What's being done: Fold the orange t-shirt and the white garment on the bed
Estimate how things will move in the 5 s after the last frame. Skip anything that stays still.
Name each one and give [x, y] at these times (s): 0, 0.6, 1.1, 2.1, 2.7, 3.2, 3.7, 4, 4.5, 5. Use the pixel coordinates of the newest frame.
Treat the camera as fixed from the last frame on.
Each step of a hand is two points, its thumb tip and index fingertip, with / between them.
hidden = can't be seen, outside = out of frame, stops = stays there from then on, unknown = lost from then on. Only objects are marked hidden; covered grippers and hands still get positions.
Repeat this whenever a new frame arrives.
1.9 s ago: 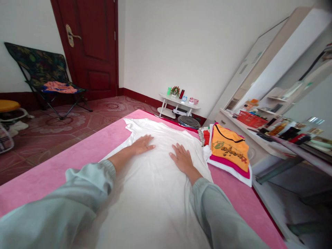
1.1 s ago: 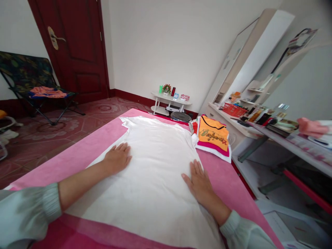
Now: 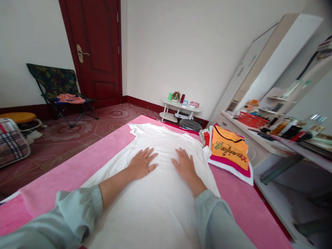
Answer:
white t-shirt: [160, 181] [158, 177] [165, 182] [160, 187] [167, 184] [172, 180] [176, 168] stops
left hand: [157, 164]/[158, 154] [141, 133]/[139, 132] [173, 143]/[175, 134] [117, 197]/[116, 197] outside [173, 166]/[170, 152] [171, 165]/[169, 156] [171, 165]/[169, 160] stops
right hand: [175, 161]/[179, 153] [172, 160]/[175, 153] [173, 160]/[175, 153] [170, 148]/[171, 145] [177, 145]/[179, 141] [180, 145]/[184, 142] [180, 137]/[182, 138] [187, 135]/[191, 136] [184, 136]/[190, 135] [181, 139]/[181, 135]

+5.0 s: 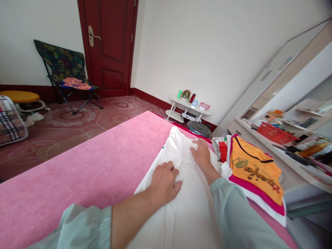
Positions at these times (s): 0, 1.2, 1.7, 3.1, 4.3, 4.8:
white t-shirt: [188, 188] [179, 183] [180, 184] outside [207, 236] [190, 203]
left hand: [180, 182]/[178, 176] [170, 172]/[173, 168] [171, 170]/[171, 158] outside [187, 186]/[183, 171] [185, 185]/[183, 171]
right hand: [194, 148]/[193, 142] [175, 134]/[182, 127] [178, 132]/[183, 128] outside outside [221, 173]/[228, 172]

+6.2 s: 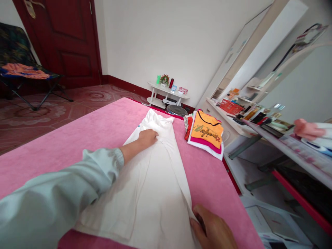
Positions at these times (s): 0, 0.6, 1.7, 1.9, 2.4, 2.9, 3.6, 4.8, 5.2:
white t-shirt: [153, 176] [141, 164] [155, 151] [155, 151] [153, 148] [155, 150] stops
left hand: [156, 140]/[158, 137] [154, 120]/[155, 119] [149, 129]/[154, 123] [153, 127]/[155, 125] [151, 130]/[156, 125] [150, 130]/[152, 120] [151, 130]/[152, 122] [146, 125]/[147, 120] [151, 129]/[149, 119]
right hand: [193, 219]/[197, 227] [126, 209]/[131, 202] [173, 120]/[172, 118] [177, 120]/[176, 120] unknown

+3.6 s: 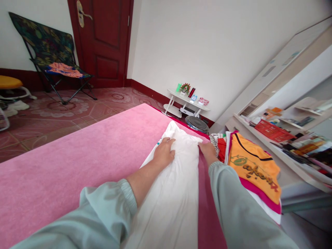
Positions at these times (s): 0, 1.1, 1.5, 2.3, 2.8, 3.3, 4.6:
white t-shirt: [175, 183] [171, 182] [171, 182] [173, 181] [171, 183] [171, 183] [167, 193]
left hand: [173, 151]/[175, 140] [168, 144]/[169, 137] [173, 150]/[172, 136] [169, 148]/[173, 136] [167, 147]/[174, 147] [183, 155]/[180, 158] [167, 149]/[171, 148]

